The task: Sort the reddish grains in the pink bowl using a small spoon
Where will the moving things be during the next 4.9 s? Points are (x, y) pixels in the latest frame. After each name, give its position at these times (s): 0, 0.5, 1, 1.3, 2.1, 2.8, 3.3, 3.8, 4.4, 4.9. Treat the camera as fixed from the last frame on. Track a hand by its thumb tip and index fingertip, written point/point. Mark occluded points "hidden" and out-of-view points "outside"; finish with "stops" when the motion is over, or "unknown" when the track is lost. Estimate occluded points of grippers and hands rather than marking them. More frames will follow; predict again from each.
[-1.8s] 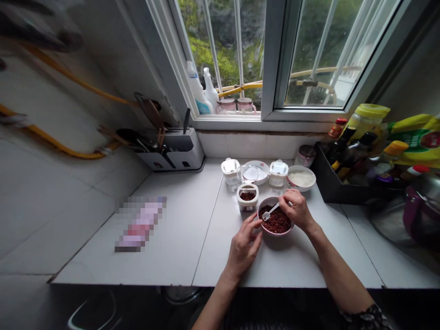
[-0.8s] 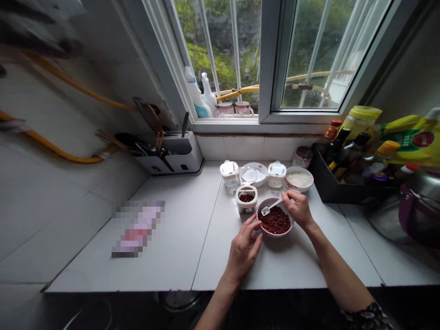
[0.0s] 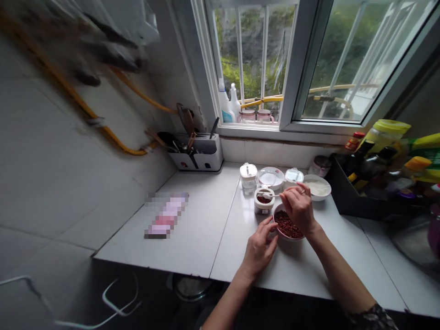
small white plastic spoon: (275, 195) (296, 211) (291, 214) (290, 214) (292, 212) (293, 211) (291, 210) (292, 204) (284, 193) (288, 212)
right hand: (282, 193)/(282, 201) (300, 201)/(306, 213) (296, 202)/(305, 215) (295, 202)/(304, 213) (298, 200)/(304, 211) (300, 198)/(307, 210) (299, 198)/(307, 210) (301, 193)/(302, 205) (295, 187)/(295, 198) (293, 201)/(298, 213)

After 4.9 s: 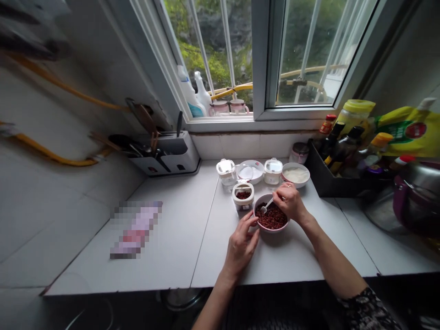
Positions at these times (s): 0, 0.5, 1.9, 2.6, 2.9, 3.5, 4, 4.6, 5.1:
small white plastic spoon: (269, 204) (272, 200) (274, 193) (268, 205) (268, 205) (268, 204) (270, 200) (253, 187) (272, 202)
right hand: (274, 191)/(280, 202) (280, 187)/(285, 198) (284, 182)/(286, 193) (273, 193)/(278, 204) (274, 193)/(279, 203) (275, 192)/(279, 203) (279, 186)/(285, 200) (259, 182)/(262, 192) (278, 191)/(283, 202)

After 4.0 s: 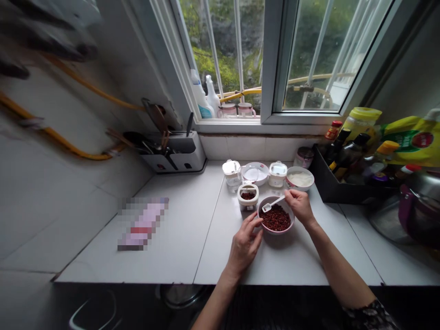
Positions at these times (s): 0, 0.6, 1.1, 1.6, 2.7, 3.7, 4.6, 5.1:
small white plastic spoon: (274, 203) (258, 188) (276, 205) (275, 208) (271, 203) (276, 208) stops
right hand: (283, 189)/(289, 203) (264, 184)/(267, 194) (282, 194)/(287, 205) (280, 196)/(287, 208) (276, 196)/(277, 201) (280, 194)/(282, 204) stops

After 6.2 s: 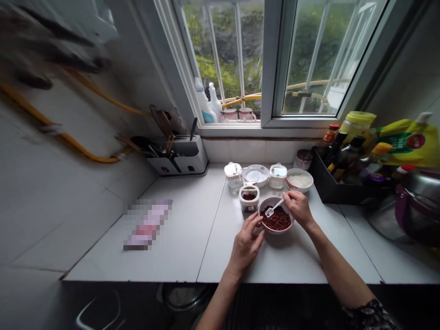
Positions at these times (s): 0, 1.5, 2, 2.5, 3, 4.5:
small white plastic spoon: (276, 205) (284, 197) (281, 203) (276, 208) (277, 207) (256, 189)
right hand: (283, 192)/(287, 204) (291, 186)/(292, 196) (286, 194)/(288, 203) (282, 197)/(284, 206) (283, 196)/(285, 206) (259, 185)/(263, 194)

